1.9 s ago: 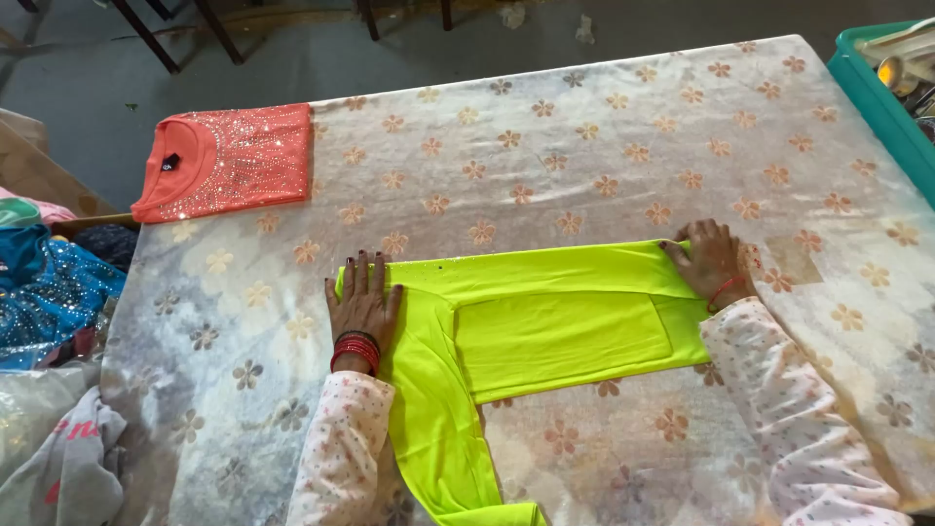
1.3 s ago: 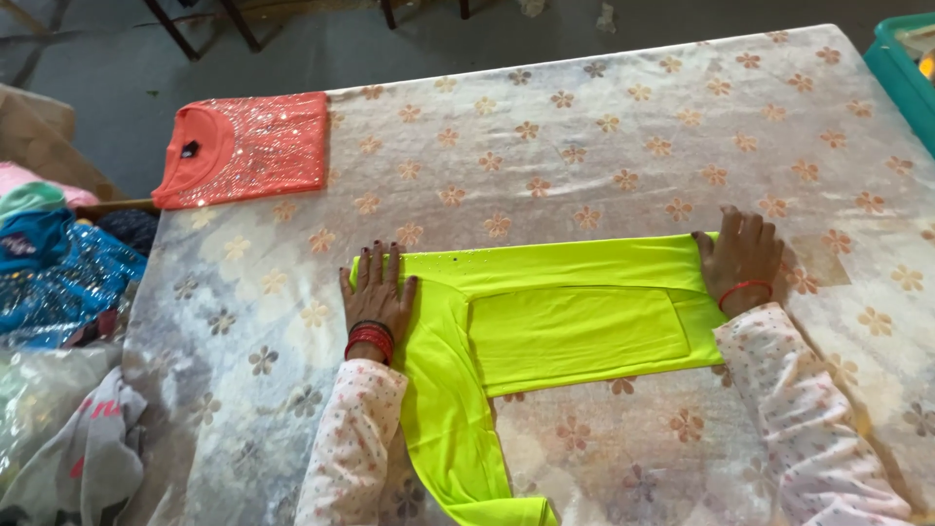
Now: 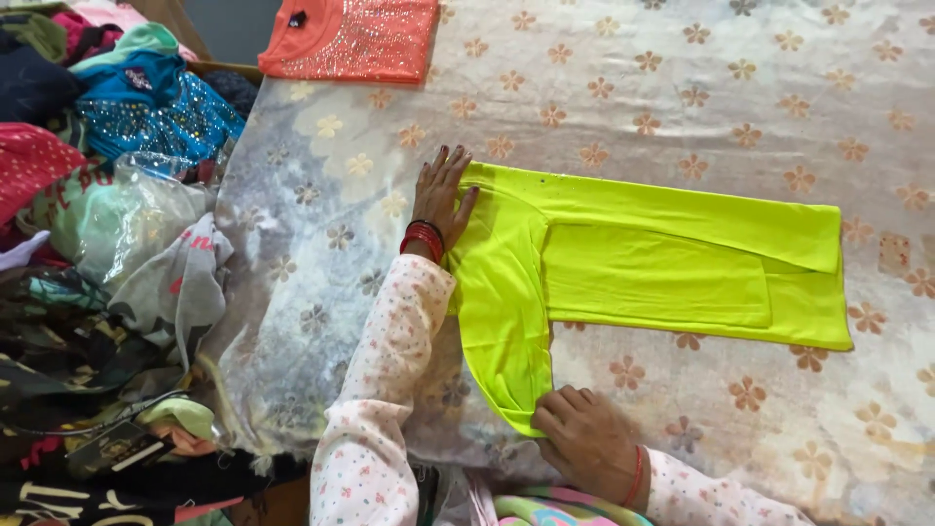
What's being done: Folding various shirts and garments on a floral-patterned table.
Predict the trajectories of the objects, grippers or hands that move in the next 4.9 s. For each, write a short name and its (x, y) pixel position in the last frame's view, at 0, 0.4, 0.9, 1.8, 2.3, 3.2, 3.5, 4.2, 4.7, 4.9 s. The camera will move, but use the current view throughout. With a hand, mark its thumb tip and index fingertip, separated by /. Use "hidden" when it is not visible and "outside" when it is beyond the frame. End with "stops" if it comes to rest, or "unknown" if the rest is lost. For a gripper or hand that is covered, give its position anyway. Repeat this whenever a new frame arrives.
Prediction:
neon green long-sleeve shirt: (621, 263) (623, 262) (623, 259) (619, 260) (642, 262) (626, 261) (618, 268) (616, 265) (598, 263) (594, 271)
left hand: (474, 191)/(467, 152) (442, 181)/(459, 182) (444, 178)/(464, 202) (476, 194)/(463, 186) (495, 182)/(493, 165) (496, 203)/(471, 163) (614, 258)/(603, 209) (588, 256)/(568, 212) (596, 255)/(576, 211) (600, 239)/(590, 204)
right hand: (537, 447)/(538, 419) (639, 307)/(632, 289) (722, 195)/(723, 187) (740, 201)/(756, 210) (717, 202)/(738, 188) (728, 241)/(778, 209) (640, 263)/(666, 224) (730, 264)/(832, 255) (735, 262)/(783, 251) (737, 259)/(764, 247)

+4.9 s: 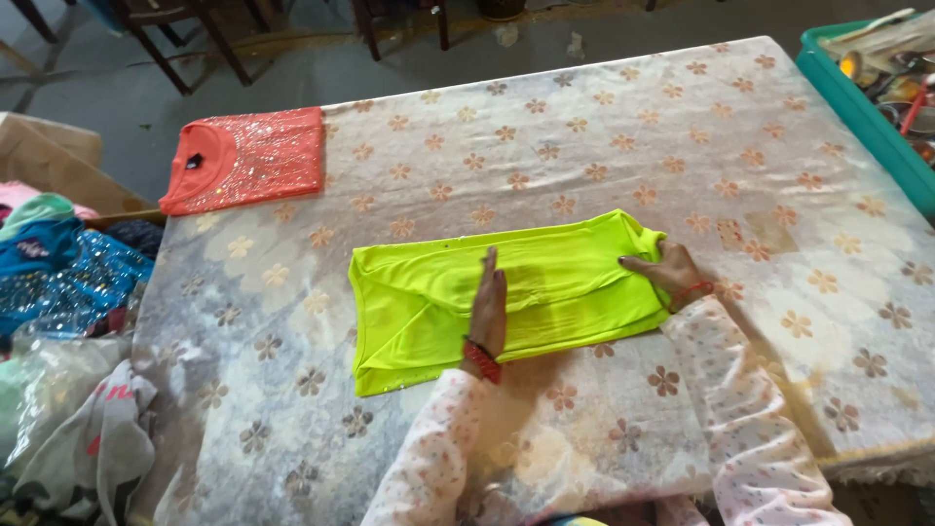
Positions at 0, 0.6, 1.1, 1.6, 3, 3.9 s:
neon green long-sleeve shirt: (511, 304) (536, 290) (470, 308) (469, 308) (482, 307) (477, 305)
left hand: (502, 274)/(489, 248) (510, 283)/(537, 264) (494, 329)/(537, 312) (516, 352)/(550, 341) (402, 257)/(401, 247) (484, 289)/(473, 253)
right hand: (620, 263)/(639, 248) (637, 234)/(628, 223) (454, 296)/(465, 266) (405, 325)/(423, 284) (540, 236)/(540, 223) (485, 306)/(488, 264)

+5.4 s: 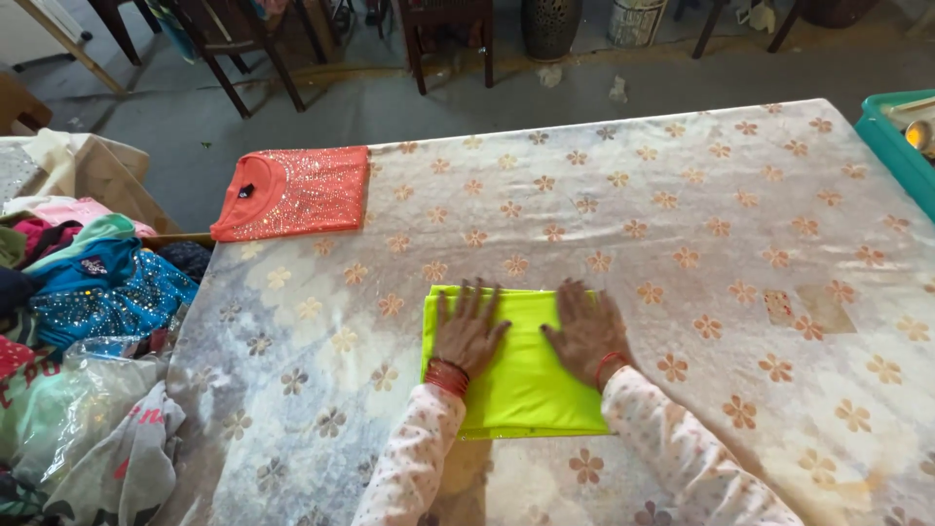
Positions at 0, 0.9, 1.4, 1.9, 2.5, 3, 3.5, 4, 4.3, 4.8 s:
neon green long-sleeve shirt: (523, 362) (534, 286) (529, 327) (525, 361) (526, 351) (530, 339) (532, 344) (528, 355) (530, 353) (518, 357)
left hand: (513, 324)/(504, 285) (458, 227)/(450, 213) (454, 378)/(466, 371) (454, 368)/(453, 329) (518, 382)/(511, 339) (516, 299)/(504, 270) (488, 297)/(456, 274) (494, 401)/(475, 355) (527, 426)/(504, 389) (660, 454)/(686, 463)
right hand: (545, 326)/(562, 285) (596, 250)/(606, 233) (626, 359)/(610, 344) (578, 386)/(568, 347) (578, 395)/(583, 342) (547, 300)/(565, 263) (571, 301)/(595, 264) (583, 396)/(591, 344) (603, 351)/(619, 323) (589, 336)/(601, 301)

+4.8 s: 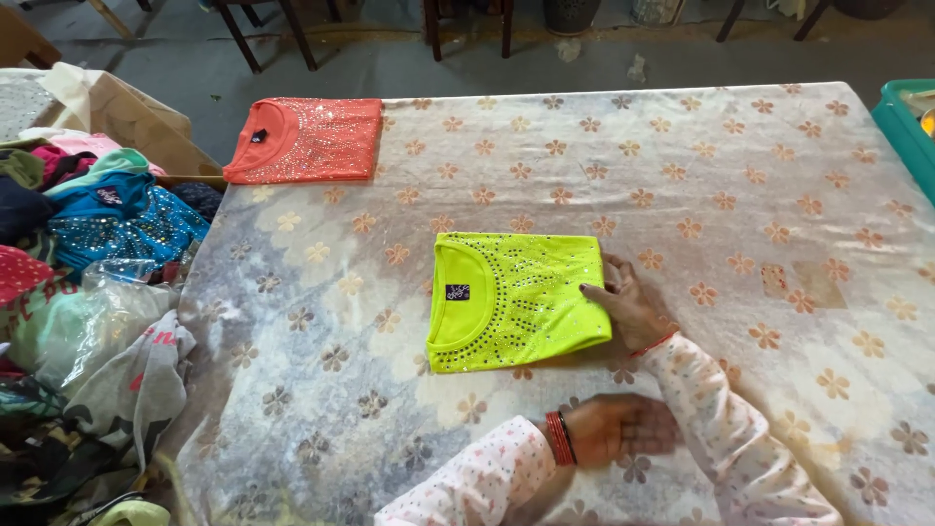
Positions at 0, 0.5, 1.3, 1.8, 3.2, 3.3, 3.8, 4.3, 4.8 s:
neon green long-sleeve shirt: (516, 300) (446, 284) (205, 195) (204, 148) (320, 140) stops
blue sequined long-sleeve shirt: (124, 224) (124, 224) (124, 224) (124, 224) (124, 224) (124, 224) (107, 201) (268, 178) (564, 326)
left hand: (642, 398)/(666, 409) (436, 288)/(468, 262) (251, 221)/(259, 202) (178, 179)/(150, 158) (187, 226)/(158, 225) (144, 228)/(96, 227) (100, 238)/(95, 233) (214, 125)/(214, 129) (447, 270)/(457, 250)
right hand: (585, 288)/(600, 259) (544, 238)/(537, 201) (346, 183)/(346, 146) (318, 158)/(323, 132) (510, 308)/(505, 276) (513, 310)/(510, 278) (516, 305)/(509, 281) (522, 318)/(520, 281) (625, 355)/(633, 332)

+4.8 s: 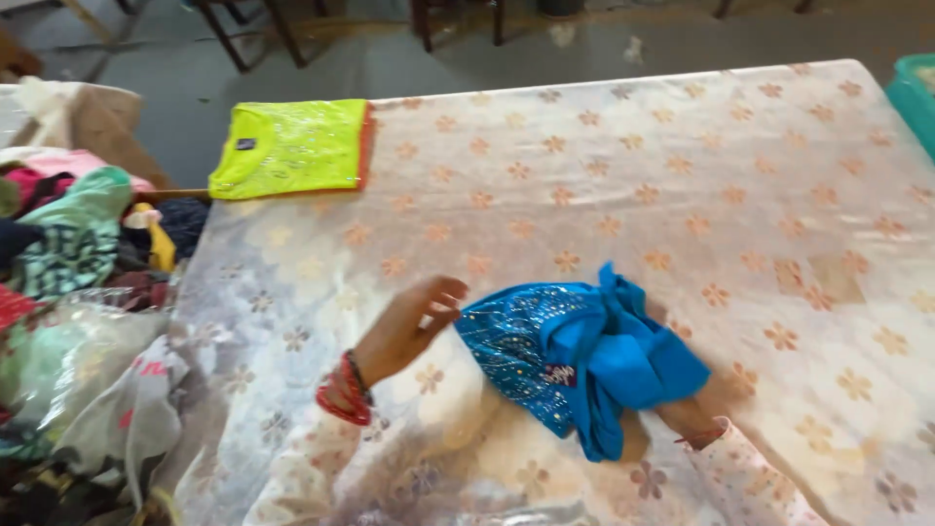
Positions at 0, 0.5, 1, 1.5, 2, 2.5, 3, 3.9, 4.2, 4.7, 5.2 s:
blue sequined long-sleeve shirt: (584, 358) (592, 377) (601, 294) (651, 269) (897, 142) (601, 364) (530, 334) (523, 321) (513, 319) (557, 357) (550, 348)
left hand: (453, 312)/(462, 288) (586, 334)/(599, 320) (566, 162)/(534, 143) (540, 127)/(511, 100) unknown
right hand: (655, 389)/(662, 362) (648, 454)/(660, 401) (725, 288)/(717, 279) (880, 171)/(859, 137) outside (464, 448)/(458, 407) (657, 451)/(644, 374) (727, 451)/(722, 427) (732, 433)/(721, 418) (824, 435)/(804, 425) (684, 225)/(698, 208)

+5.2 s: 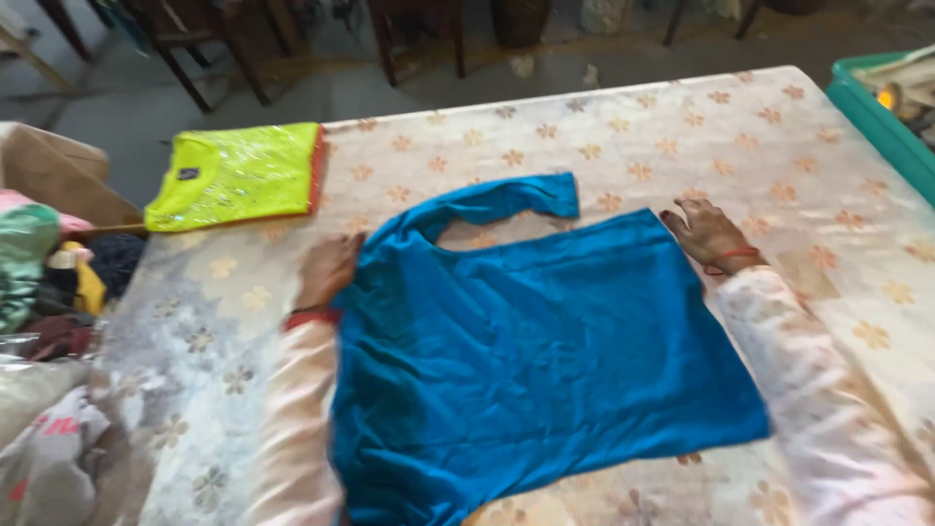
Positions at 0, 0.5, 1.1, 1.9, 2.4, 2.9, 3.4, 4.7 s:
blue sequined long-sleeve shirt: (533, 343) (546, 321) (536, 334) (507, 320) (509, 311) (539, 324) (549, 347) (542, 349)
left hand: (369, 239)/(355, 244) (415, 196)/(410, 183) (354, 217)/(343, 213) (374, 231)/(347, 233) (357, 230)/(354, 232) (469, 507)/(468, 461) outside/(431, 498) (469, 316)/(451, 275)
right hand: (660, 220)/(673, 204) (660, 195)/(673, 194) (672, 194)/(691, 186) (504, 152)/(506, 130) (662, 384)/(657, 325) (770, 462)/(761, 437) (801, 454)/(788, 443) (584, 329)/(588, 280)

